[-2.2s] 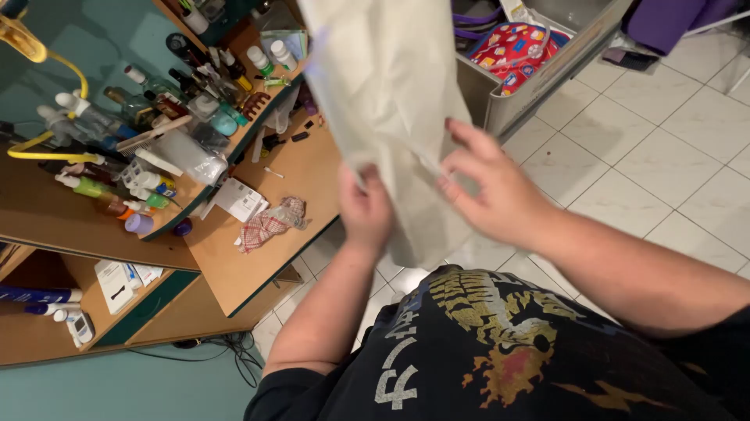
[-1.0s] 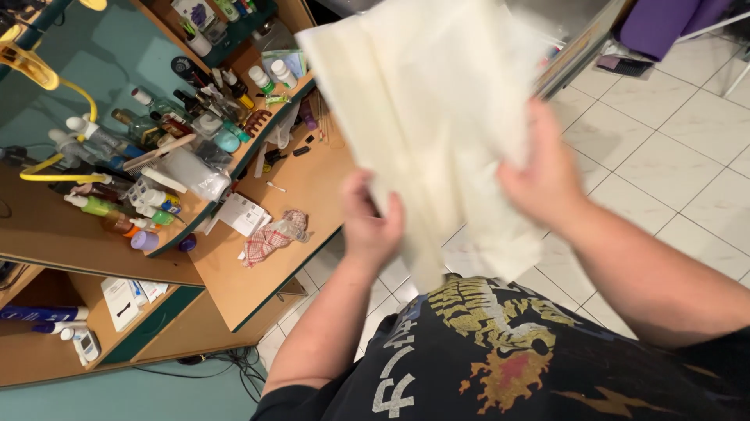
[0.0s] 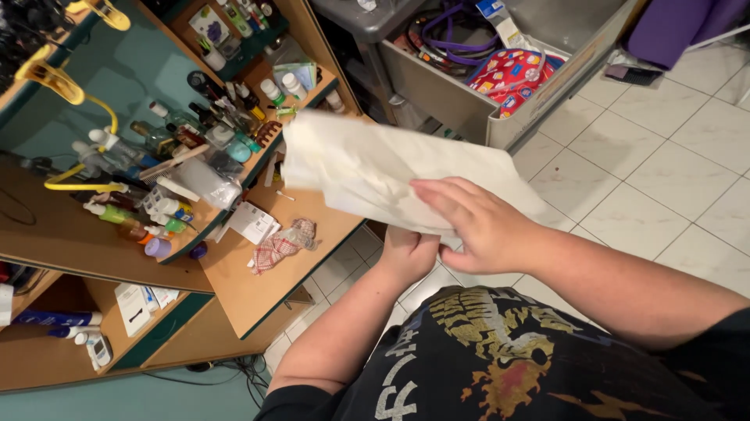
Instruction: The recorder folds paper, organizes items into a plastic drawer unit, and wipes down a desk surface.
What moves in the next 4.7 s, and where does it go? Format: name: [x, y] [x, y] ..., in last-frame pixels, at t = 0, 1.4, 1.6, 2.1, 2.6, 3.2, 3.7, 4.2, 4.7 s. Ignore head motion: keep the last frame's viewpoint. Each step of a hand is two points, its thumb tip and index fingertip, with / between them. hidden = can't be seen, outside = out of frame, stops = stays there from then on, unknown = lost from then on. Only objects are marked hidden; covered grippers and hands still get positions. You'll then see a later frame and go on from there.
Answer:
folded white paper sheets: [404, 175] [390, 199] [378, 163] [408, 80] [568, 97] [525, 44] [513, 22] [490, 20] [489, 1]
left hand: [436, 221]/[446, 216] [405, 241]/[405, 213] [386, 222]/[376, 204] [363, 94]/[363, 69] [517, 76]/[486, 45] [498, 59]/[455, 45] [531, 83]/[502, 46] [521, 91]/[509, 57] [519, 96]/[514, 70]
right hand: [443, 242]/[418, 183] [433, 203]/[412, 154] [420, 167]/[413, 110] [453, 87]/outside [612, 72]/[592, 23] [559, 22]/[535, 15] [522, 43]/[503, 8] [544, 64]/[514, 51] [523, 80]/[490, 54]

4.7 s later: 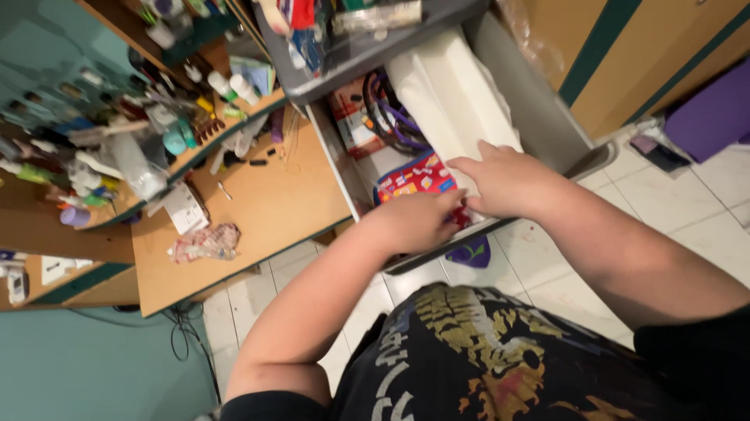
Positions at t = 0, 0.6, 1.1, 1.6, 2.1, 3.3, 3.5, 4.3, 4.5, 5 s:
folded white paper sheets: [459, 105] [414, 94] [428, 148] stops
gray plastic drawer: [451, 134] [451, 134] [451, 134] [451, 134] [451, 134] [451, 134] [451, 134] [435, 161] [431, 181] [407, 188]
slim clear plastic case: [377, 18] [377, 18] [377, 18] [401, 39] [396, 195] [363, 178] stops
left hand: [454, 230]/[462, 193] [340, 247]/[347, 224] [319, 262]/[328, 246] [335, 245]/[345, 223] [356, 250]/[371, 229] [325, 252]/[335, 237] [336, 263]/[347, 248] [376, 290]/[380, 275] [372, 304]/[368, 293] [345, 318]/[336, 311]
right hand: [471, 202]/[447, 162] [427, 173]/[422, 139] [437, 43]/[426, 8] [455, 61]/[461, 42] [445, 207]/[439, 179] [423, 243]/[419, 209] [437, 258]/[433, 238] [480, 247]/[477, 229] [490, 255]/[482, 228] [476, 248]/[474, 225]

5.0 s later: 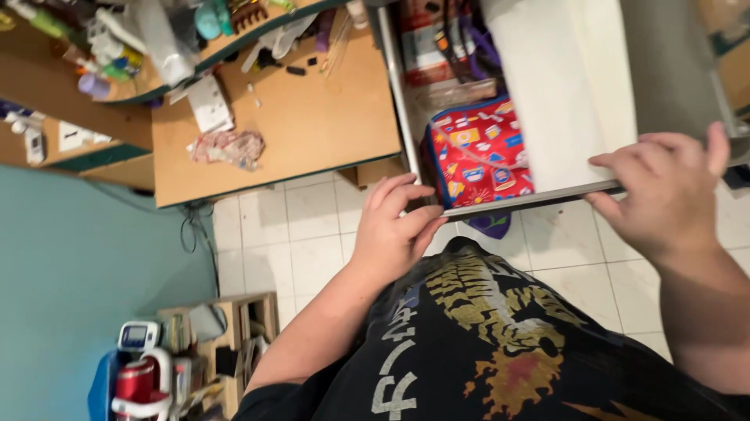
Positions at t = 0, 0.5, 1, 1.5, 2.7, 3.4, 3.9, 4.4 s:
gray plastic drawer: [557, 105] [526, 103] [519, 83] [558, 114] [492, 105] [549, 55] stops
left hand: [442, 222]/[438, 213] [423, 212]/[414, 206] [407, 176]/[396, 170] [426, 155]/[421, 146] [380, 112]/[331, 90] [397, 177]/[388, 168] [342, 208]/[340, 198] [322, 197]/[319, 183]
right hand: [587, 198]/[602, 173] [589, 186]/[596, 163] [560, 147]/[566, 130] [598, 156]/[627, 141] [523, 117]/[541, 106] [487, 163]/[494, 139] [381, 188]/[380, 182] [350, 180]/[347, 172]

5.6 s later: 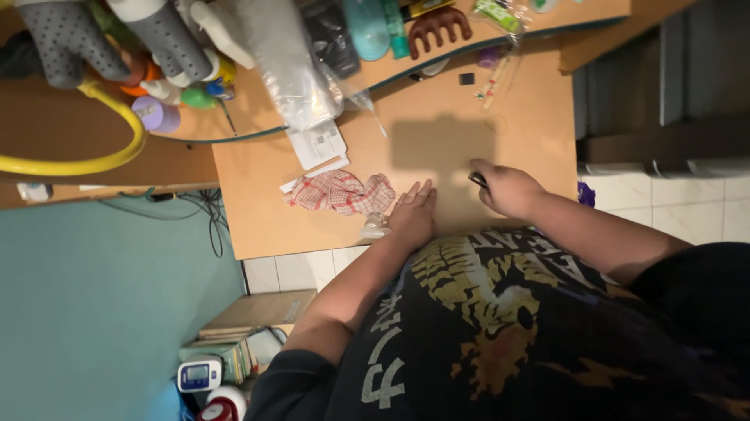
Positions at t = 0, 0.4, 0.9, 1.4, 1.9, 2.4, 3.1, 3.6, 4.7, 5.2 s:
small black stick-shaped case: [479, 180] [513, 201] [638, 261] hidden hidden outside outside outside outside outside
left hand: [430, 216]/[434, 190] [430, 220]/[436, 190] [432, 217]/[429, 185] [570, 265]/[569, 232] [725, 391]/outside outside outside outside outside outside
right hand: [485, 192]/[475, 163] [502, 205]/[491, 171] [541, 224]/[559, 176] outside outside outside outside outside outside outside

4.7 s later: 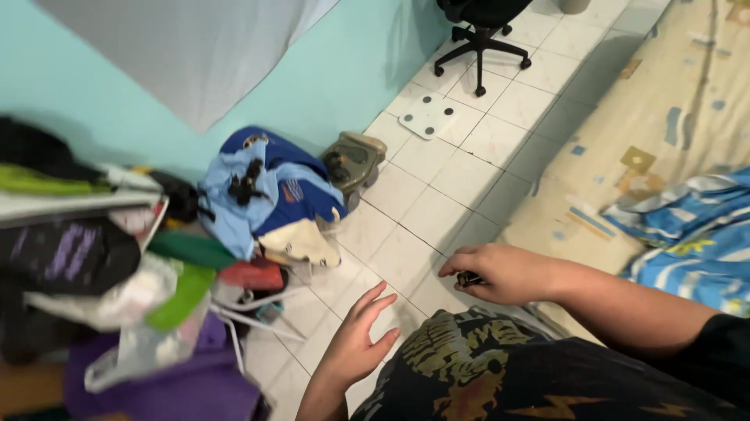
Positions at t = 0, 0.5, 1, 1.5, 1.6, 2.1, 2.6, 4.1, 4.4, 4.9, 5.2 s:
small black stick-shaped case: [469, 280] [478, 202] [464, 192] [470, 203] [473, 200] [467, 207] [456, 193] hidden hidden hidden hidden
left hand: [397, 333]/[395, 297] [418, 233]/[419, 206] [419, 228]/[423, 204] [402, 216]/[409, 193] [402, 211]/[409, 186] [406, 231]/[412, 206] [410, 214]/[414, 188] [464, 117]/[453, 96] [468, 119]/[456, 99] [461, 129]/[445, 112] [459, 168]/[437, 151]
right hand: [462, 290]/[443, 276] [467, 211]/[455, 200] [452, 201]/[442, 190] [455, 211]/[447, 198] [458, 209]/[450, 196] [454, 216]/[446, 202] [457, 204]/[447, 193] [458, 100]/[445, 91] [456, 87]/[456, 80] [435, 96]/[430, 84] [437, 162]/[428, 162]

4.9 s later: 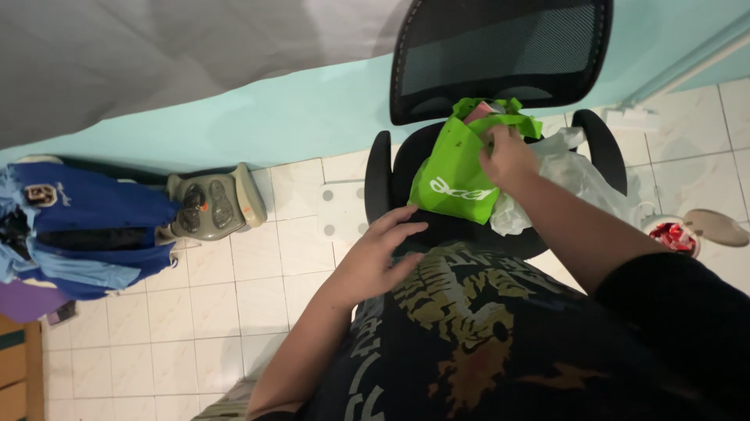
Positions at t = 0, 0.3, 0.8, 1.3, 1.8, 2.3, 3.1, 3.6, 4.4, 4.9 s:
left hand: [420, 259]/[424, 225] [372, 296]/[368, 260] [334, 284]/[316, 247] [307, 274]/[278, 246] [268, 255]/[233, 238] [237, 245]/[201, 240] [19, 302]/outside outside outside outside
right hand: [482, 150]/[492, 132] [387, 240]/[383, 227] [370, 275]/[346, 260] [335, 224]/[305, 223] [284, 213]/[258, 223] [238, 191]/[217, 208] [15, 251]/[2, 272] outside outside outside

